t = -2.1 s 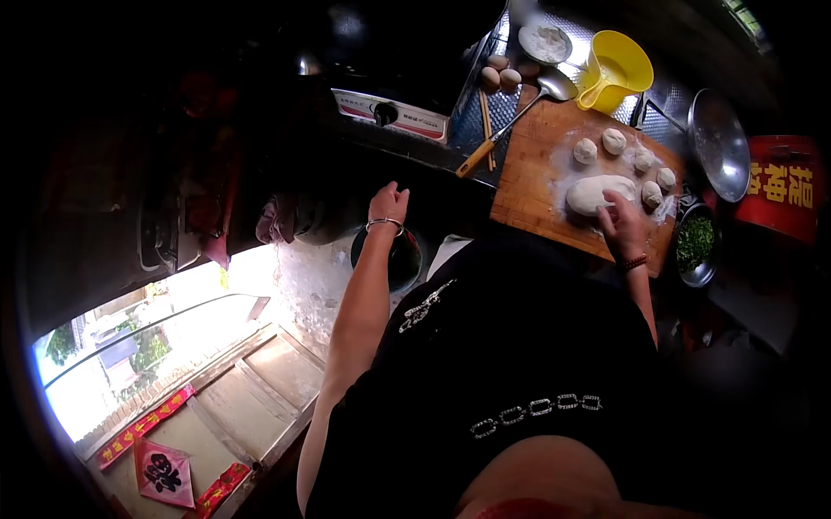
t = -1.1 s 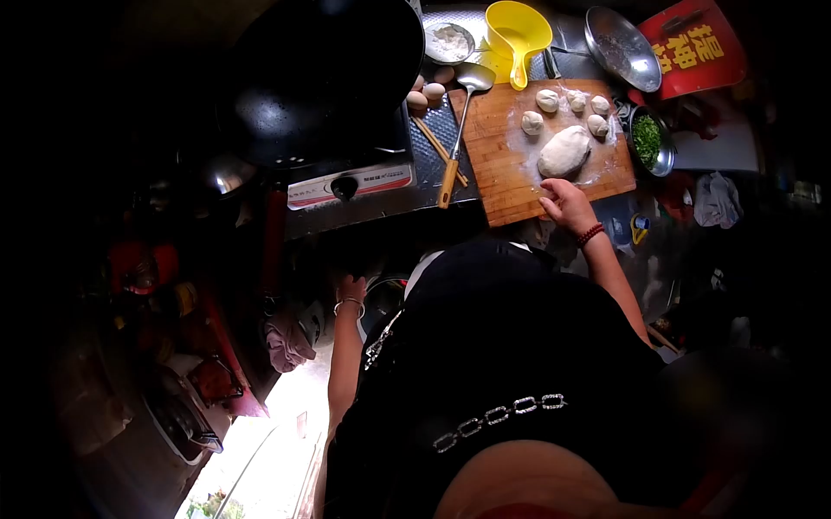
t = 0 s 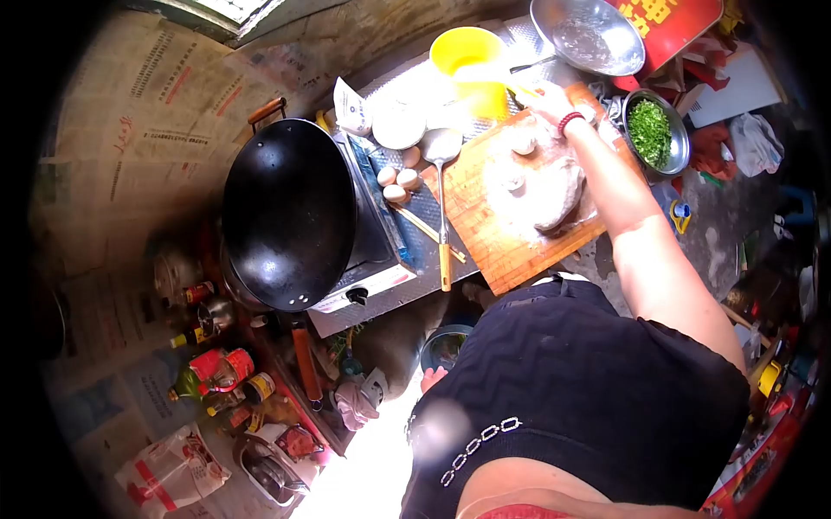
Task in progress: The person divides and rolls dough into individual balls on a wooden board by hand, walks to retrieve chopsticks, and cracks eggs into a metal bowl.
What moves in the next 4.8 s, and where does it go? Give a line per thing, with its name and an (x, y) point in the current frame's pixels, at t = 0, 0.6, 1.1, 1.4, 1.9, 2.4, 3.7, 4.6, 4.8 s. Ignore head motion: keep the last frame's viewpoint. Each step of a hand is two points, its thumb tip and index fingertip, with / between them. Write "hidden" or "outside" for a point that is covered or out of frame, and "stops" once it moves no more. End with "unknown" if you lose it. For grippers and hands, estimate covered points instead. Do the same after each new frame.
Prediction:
white printed pouch: (352, 108) (352, 108) (384, 78) (410, 71) stops
left hand: (441, 368)/(441, 372) (469, 377)/(467, 383) (475, 378)/(474, 383) (469, 367)/(467, 371) (474, 370)/(469, 372) (356, 425)/(366, 417) (386, 359)/(400, 351) (431, 384)/(428, 382) (443, 384)/(440, 384)
right hand: (516, 98)/(525, 89) (345, 86)/(332, 83) (374, 54)/(385, 53) (383, 45)/(411, 47) (389, 47)/(403, 36) (430, 150)/(423, 128) (469, 267)/(453, 255) (486, 299)/(479, 283) (494, 303)/(490, 287)

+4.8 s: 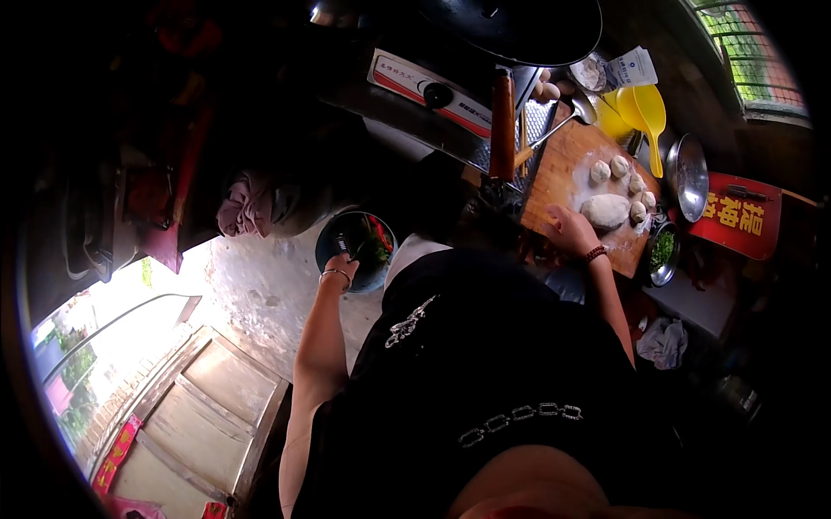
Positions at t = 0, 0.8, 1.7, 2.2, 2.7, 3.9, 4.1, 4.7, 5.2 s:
left hand: (357, 261)/(348, 258) (433, 107)/(421, 109) (430, 111)/(431, 111) (429, 113)/(428, 113) (431, 110)/(432, 109) (257, 195)/(247, 194) (265, 192)/(256, 183) (271, 199)/(265, 194) (272, 190)/(258, 183)
right hand: (546, 225)/(549, 212) (562, 245)/(567, 233) (560, 224)/(564, 211) (561, 212)/(564, 199) (560, 205)/(562, 193) (541, 210)/(543, 198) (535, 203)/(534, 192) (534, 207)/(535, 196) (531, 208)/(531, 199)

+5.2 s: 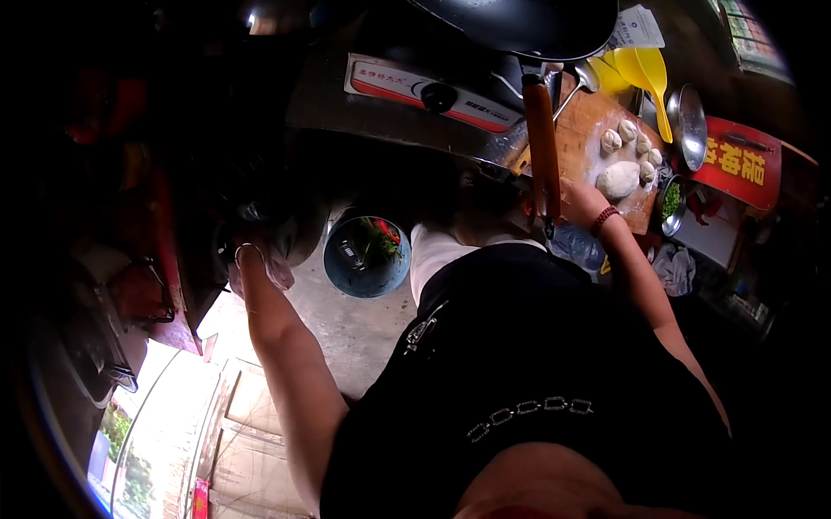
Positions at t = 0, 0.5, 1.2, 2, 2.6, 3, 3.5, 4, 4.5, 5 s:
black stove knob: (438, 97) (438, 97) (429, 99) (471, 96) (434, 96) (443, 99) (456, 102) stops
left hand: (264, 229)/(246, 224) (434, 131)/(416, 125) (427, 111)/(412, 120) (451, 89)/(451, 100) (430, 114)/(415, 112) (404, 149)/(384, 160) (511, 229)/(502, 211) (642, 199)/(635, 175) (635, 202)/(638, 178) (632, 207)/(632, 175)
right hand: (556, 204)/(554, 191) (562, 199)/(560, 185) (583, 201)/(585, 186) (597, 198)/(596, 184) (600, 209)/(600, 197) (617, 223)/(619, 213) (649, 181)/(646, 173) (641, 195)/(645, 179) (647, 183)/(648, 177) (646, 185)/(647, 182)

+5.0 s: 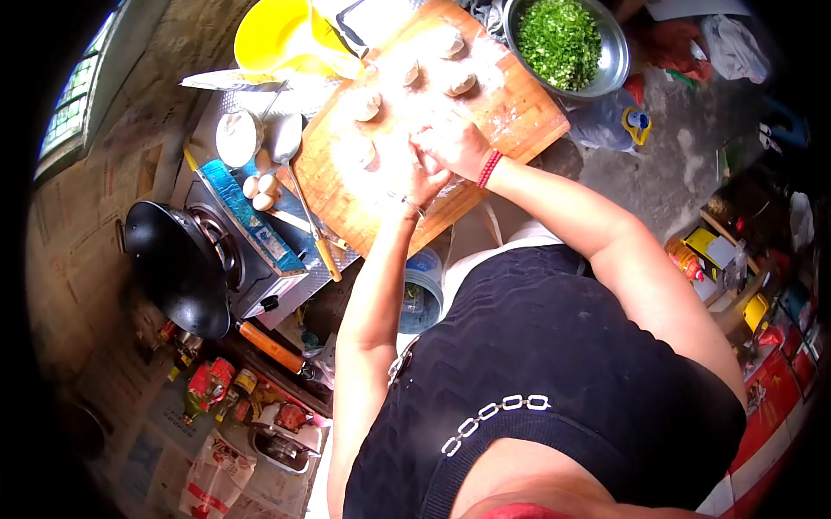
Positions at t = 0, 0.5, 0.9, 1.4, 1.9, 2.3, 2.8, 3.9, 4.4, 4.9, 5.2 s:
large oblong dough lump: (422, 145) (423, 142) (429, 141) (422, 184) hidden hidden hidden (436, 152) (434, 167) (444, 158) (446, 157)
small dough ball: hidden hidden (464, 144) (497, 57) (400, 155) (407, 160) (422, 181) (411, 117) stops
left hand: (458, 167)/(423, 128) (459, 154)/(441, 128) (460, 144)/(445, 124) (448, 147)/(421, 115) (341, 121)/(384, 86) (341, 152)/(404, 101) (318, 168)/(356, 108) (440, 180)/(410, 153) (462, 188)/(422, 153) (458, 154)/(448, 141) (458, 147)/(458, 134)
right hand: (420, 144)/(421, 137) (426, 136)/(424, 121) (447, 124)/(435, 126) (550, 23)/(492, 21) (400, 219)/(372, 179) (424, 200)/(393, 148) (413, 254)/(386, 199) (454, 126)/(428, 112) (434, 140)/(434, 137) (446, 130)/(455, 144) (469, 127)/(464, 137)

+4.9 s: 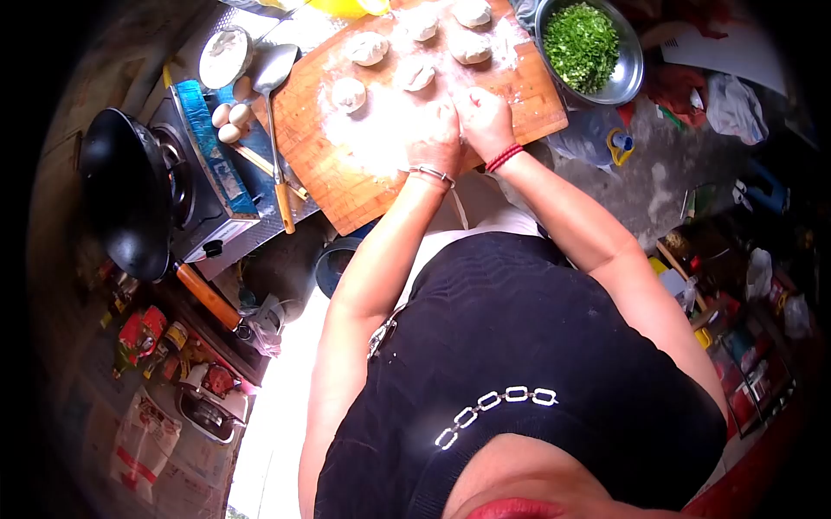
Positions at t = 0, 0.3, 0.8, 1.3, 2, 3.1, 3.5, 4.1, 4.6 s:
large oblong dough lump: (441, 119) (441, 120) (445, 131) hidden hidden hidden (424, 135) (484, 22) outside
small dough ball: hidden (482, 129) (503, 90) (432, 134) (445, 132) (368, 126) (349, 140) (359, 137) (354, 129)
left hand: (454, 121)/(449, 105) (456, 114)/(459, 101) (432, 36)/(466, 36) (373, 49)/(449, 26) (386, 129)/(432, 55) (364, 148)/(367, 125) (361, 144)/(339, 129) (378, 146)/(349, 123) (372, 123)/(333, 106)
right hand: (452, 92)/(456, 109) (475, 97)/(465, 106) (529, 58)/(505, 48) (408, 230)/(368, 156) (450, 158)/(428, 66) (375, 155)/(337, 109) (428, 128)/(389, 112) (471, 16)/outside outside

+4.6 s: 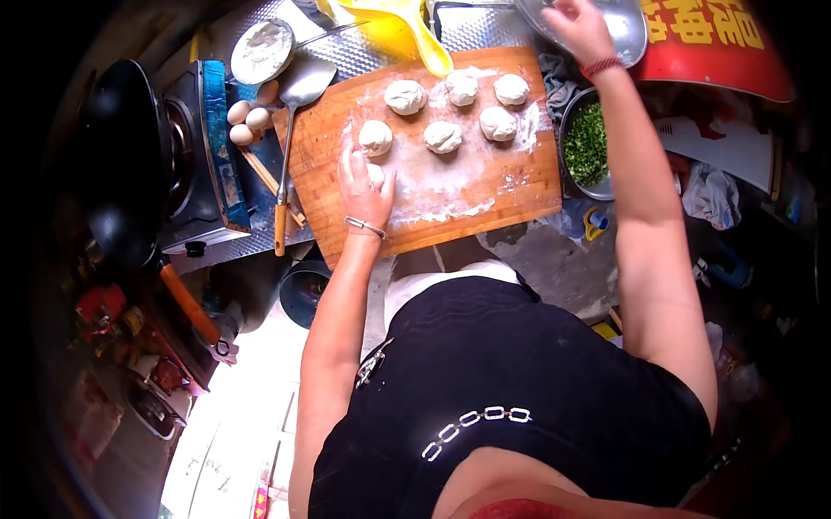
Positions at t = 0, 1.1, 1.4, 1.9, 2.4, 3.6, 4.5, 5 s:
small dough ball: (375, 138) (342, 152) (359, 173) (367, 214) (348, 246) (329, 155) (340, 137) (344, 146)
small dough ball: (405, 97) (402, 100) (435, 81) hidden hidden (437, 82) stops
small dough ball: (443, 136) (443, 136) (443, 136) (443, 136) (443, 136) (443, 136) (365, 129) (392, 114)
small dough ball: (374, 175) (349, 187) (359, 207) (365, 245) (346, 275) (328, 185) (344, 164) (337, 170)
left hand: (391, 173)/(361, 147) (332, 163)/(325, 147) (332, 179)/(347, 162) (353, 221)/(363, 199) (339, 256)/(347, 238) (332, 165)/(329, 154) (352, 172)/(335, 143) (345, 187)/(325, 151)
right hand: (539, 15)/outside (411, 118)/(399, 90) (442, 90)/(445, 68) (279, 64)/(270, 42) (261, 60)/(260, 50) (400, 198)/(400, 165) (364, 135)/(349, 121) (383, 136)/(387, 109)

